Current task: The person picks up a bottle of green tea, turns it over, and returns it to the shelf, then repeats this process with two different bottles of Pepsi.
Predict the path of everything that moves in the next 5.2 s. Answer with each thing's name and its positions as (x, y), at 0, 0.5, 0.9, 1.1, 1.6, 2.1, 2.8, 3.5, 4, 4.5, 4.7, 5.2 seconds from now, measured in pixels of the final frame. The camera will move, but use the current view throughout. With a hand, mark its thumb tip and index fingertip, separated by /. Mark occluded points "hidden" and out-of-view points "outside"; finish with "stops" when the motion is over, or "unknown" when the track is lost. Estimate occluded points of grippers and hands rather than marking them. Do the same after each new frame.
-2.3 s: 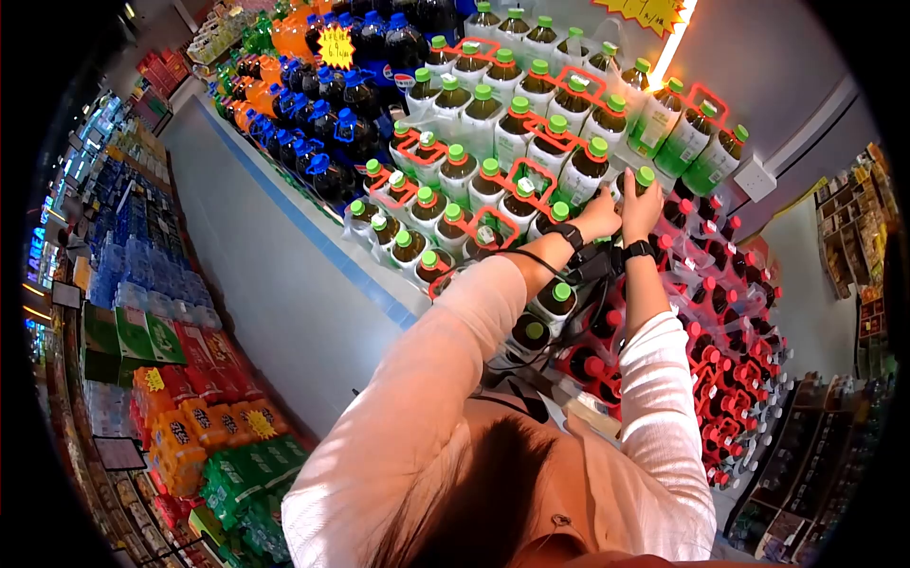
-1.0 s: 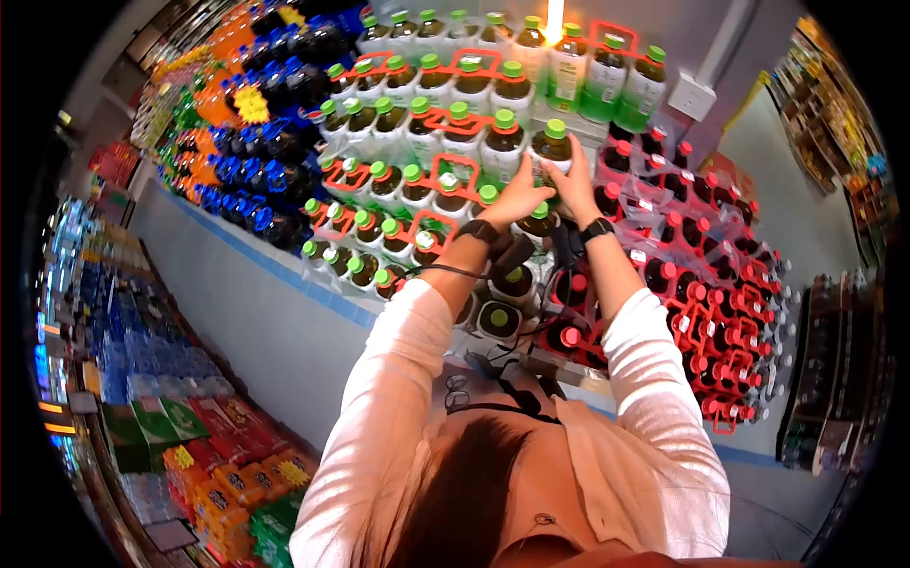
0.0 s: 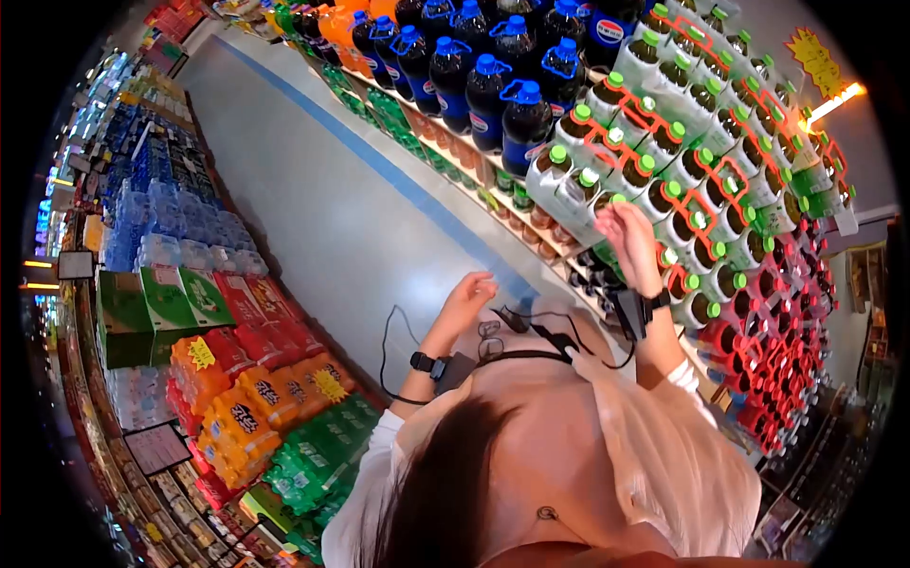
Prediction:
large Pepsi bottle with blue handle: (526, 128) (526, 128) (522, 118) (521, 118) (517, 119) (529, 121) (512, 110) (506, 103) (513, 118) (495, 122) (497, 120) (520, 116)
left hand: (493, 288)/(492, 276) (466, 209)/(471, 202) (470, 147)/(476, 145) (480, 148)/(489, 146) (457, 128)/(468, 127) (456, 119)/(479, 117) (433, 104)/(459, 91) (425, 89)/(447, 65) (451, 106)/(470, 114) (461, 140)/(486, 108) (478, 142)/(505, 96) (513, 139)/(525, 94)
right hand: (619, 207)/(609, 207) (531, 121)/(553, 102) (510, 106)/(531, 83) (511, 95)/(530, 85) (514, 94)/(529, 85) (536, 45)/(544, 31) (589, 71)/(585, 71) (602, 84)/(591, 74) (537, 60)/(541, 46) (482, 87)/(495, 75) (486, 99)/(498, 88) (510, 96)/(523, 90)

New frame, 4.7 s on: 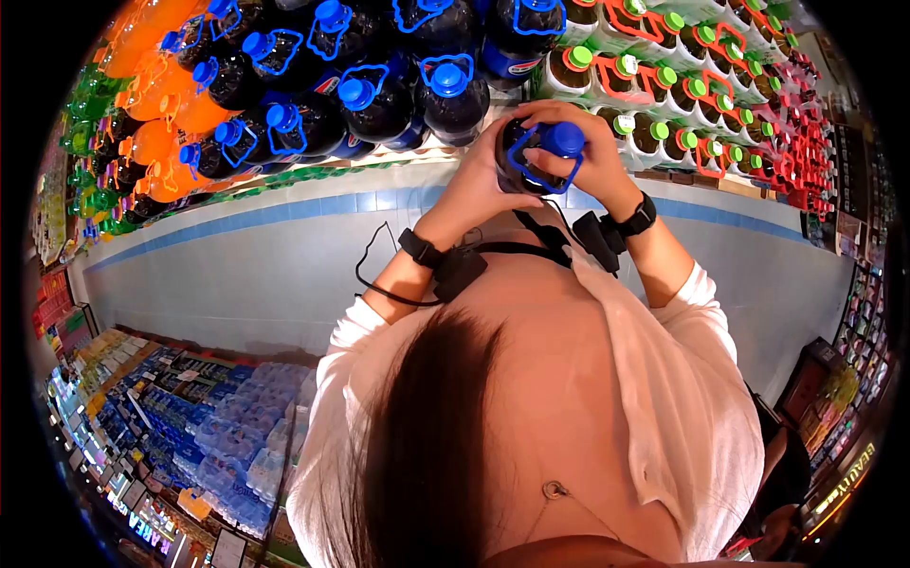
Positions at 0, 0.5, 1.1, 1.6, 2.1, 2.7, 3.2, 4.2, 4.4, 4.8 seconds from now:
large Pepsi bottle with blue handle: (535, 156) (541, 120) (537, 104) (533, 96) (535, 95) (535, 97) (537, 98) (544, 103) stops
large Pepsi bottle with blue handle: (522, 37) (522, 37) (522, 37) (522, 37) (522, 37) (522, 37) (522, 37) (522, 37) (524, 19) (527, 17)
left hand: (543, 205)/(512, 113) (556, 158)/(523, 87) (551, 140)/(519, 77) (549, 135)/(520, 74) (541, 138)/(516, 76) (544, 133)/(513, 70) (538, 136)/(513, 74) (509, 136)/(505, 102) (493, 115)/(497, 101) (517, 54)/(500, 21)
right hand: (532, 159)/(529, 129) (526, 114)/(532, 92) (525, 98)/(528, 77) (525, 91)/(529, 68) (527, 89)/(530, 68) (521, 93)/(532, 66) (528, 107)/(540, 66) (524, 19)/outside (509, 11)/outside (513, 9)/outside

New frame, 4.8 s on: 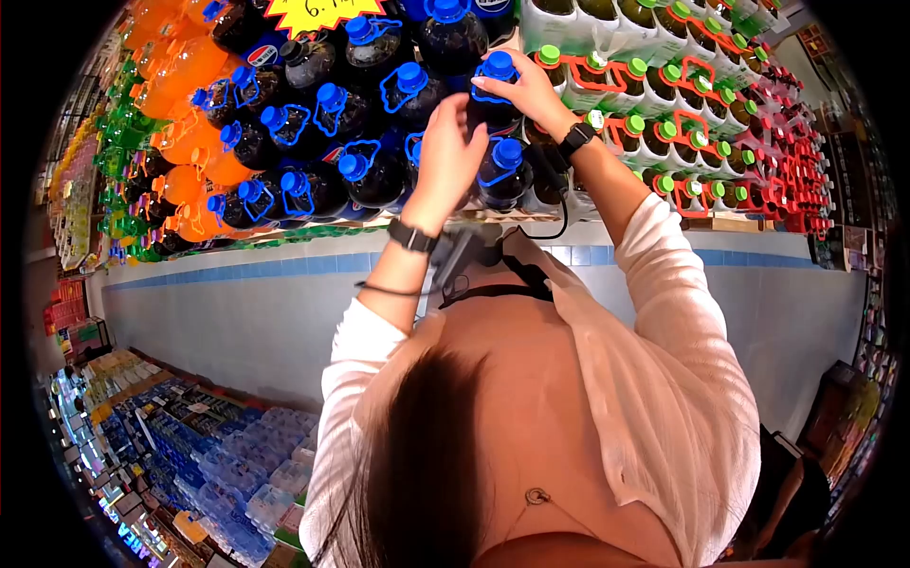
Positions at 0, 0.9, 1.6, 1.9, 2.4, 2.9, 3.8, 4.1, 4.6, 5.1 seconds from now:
large Pepsi bottle with blue handle: (495, 88) (504, 76) (553, 36) (612, 106) (653, 151) (606, 177) (599, 170) (612, 174) (594, 196) (560, 177)
left hand: (481, 127)/(465, 99) (517, 108)/(470, 56) (571, 97)/(524, 7) (650, 141)/(629, 46) (666, 172)/(645, 71) (503, 244)/(546, 200) (540, 266)/(518, 158) (537, 261)/(526, 157) (509, 265)/(546, 226) (517, 269)/(531, 193)
right hand: (478, 84)/(485, 61) (491, 65)/(497, 44) outside (724, 124)/(668, 10) (730, 151)/(691, 79) (712, 161)/(650, 115) (659, 196)/(607, 144) (684, 199)/(600, 124) (680, 186)/(555, 119) (638, 146)/(567, 130)

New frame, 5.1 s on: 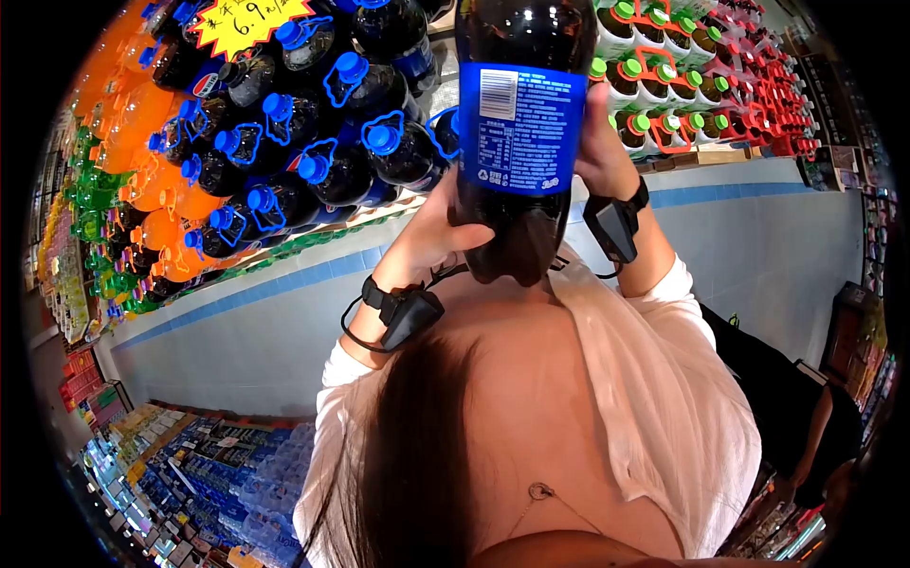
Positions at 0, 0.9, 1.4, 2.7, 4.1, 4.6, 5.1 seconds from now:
large Pepsi bottle with blue handle: (520, 131) (550, 92) (439, 22) (436, 45) (446, 64) (445, 57) (435, 66)
left hand: (493, 236)/(494, 154) (521, 204)/(487, 111) outside (458, 81)/(399, 43) (465, 93)/(414, 61) (441, 52)/(420, 31) (432, 58)/(408, 32)
right hand: (596, 79)/(519, 81) (586, 99)/(550, 64) outside (459, 100)/(444, 42) (475, 99)/(467, 81) (468, 95)/(449, 45) (466, 93)/(452, 44)

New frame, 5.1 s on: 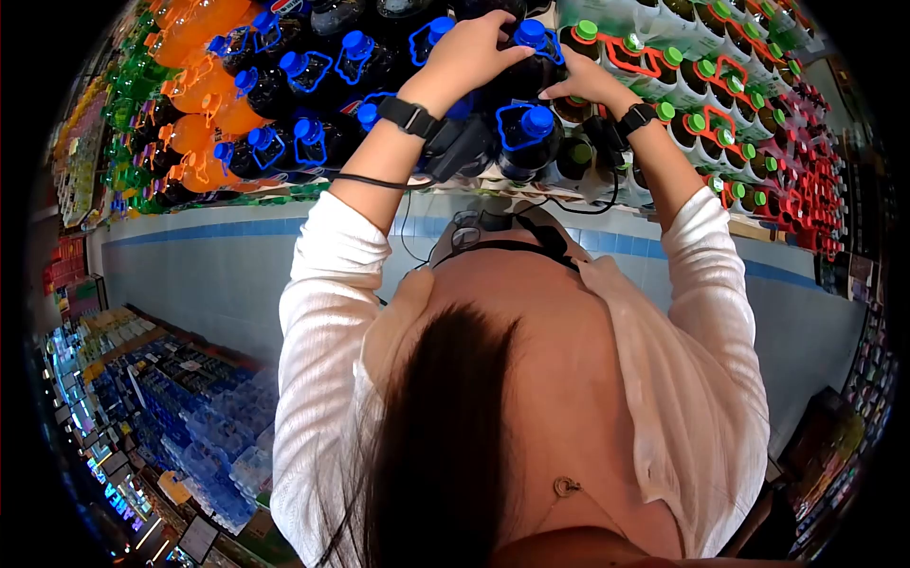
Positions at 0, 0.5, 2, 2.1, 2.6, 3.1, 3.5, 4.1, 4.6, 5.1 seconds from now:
large Pepsi bottle with blue handle: (463, 133) (463, 133) (449, 140) (448, 140) (428, 162) (436, 153) (468, 148) (475, 149) (487, 152) (454, 130)
left hand: (528, 51)/(512, 20) (442, 147)/(424, 117) (450, 189)/(421, 149) (458, 191)/(426, 143) (462, 208)/(400, 143) (440, 206)/(411, 125) (474, 217)/(429, 139) (409, 220)/(396, 132) (376, 261)/(445, 197) (431, 258)/(412, 165)
right hand: (542, 94)/(543, 45) (563, 104)/(565, 81) (423, 116)/(445, 106) (414, 118)/(438, 106) (361, 144)/(393, 117) (462, 120)/(458, 75) (467, 193)/(470, 108) (493, 180)/(478, 103) (576, 93)/(458, 84) (479, 124)/(478, 73)

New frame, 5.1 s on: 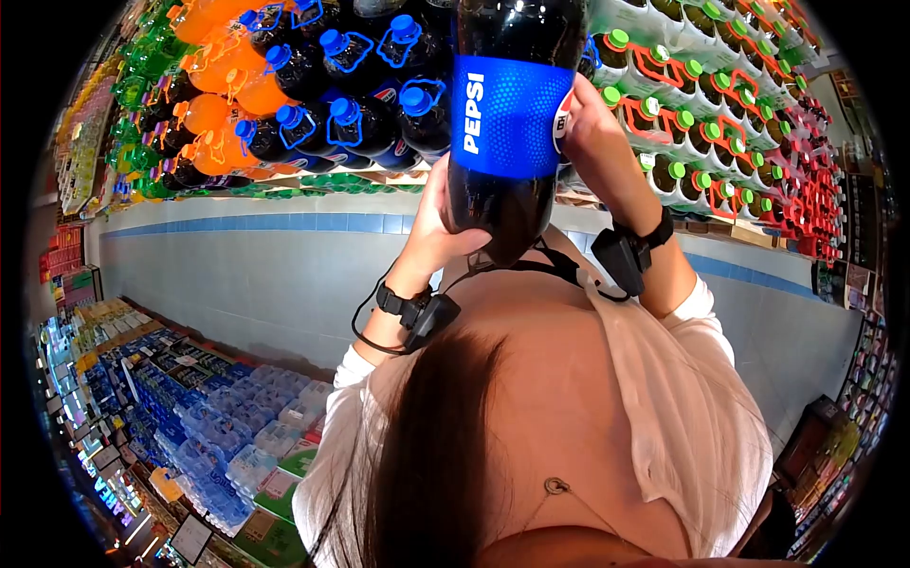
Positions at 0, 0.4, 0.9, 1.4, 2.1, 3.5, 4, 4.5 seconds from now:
large Pepsi bottle with blue handle: (509, 118) (514, 109) (517, 113) (535, 139) (535, 141) (503, 142) (505, 127) (506, 119)
left hand: (492, 237)/(468, 147) (509, 221)/(451, 140) (495, 214)/(449, 134) (487, 233)/(500, 140) (477, 220)/(472, 118) (526, 155)/(497, 96) (531, 143)/(494, 91) (528, 136)/(492, 89)
right hand: (555, 110)/(543, 65) (518, 110)/(522, 78) (550, 96)/(523, 78) (595, 116)/(501, 107) (594, 127)/(515, 109) (504, 192)/(509, 126) (485, 173)/(510, 142) (486, 158)/(488, 140)

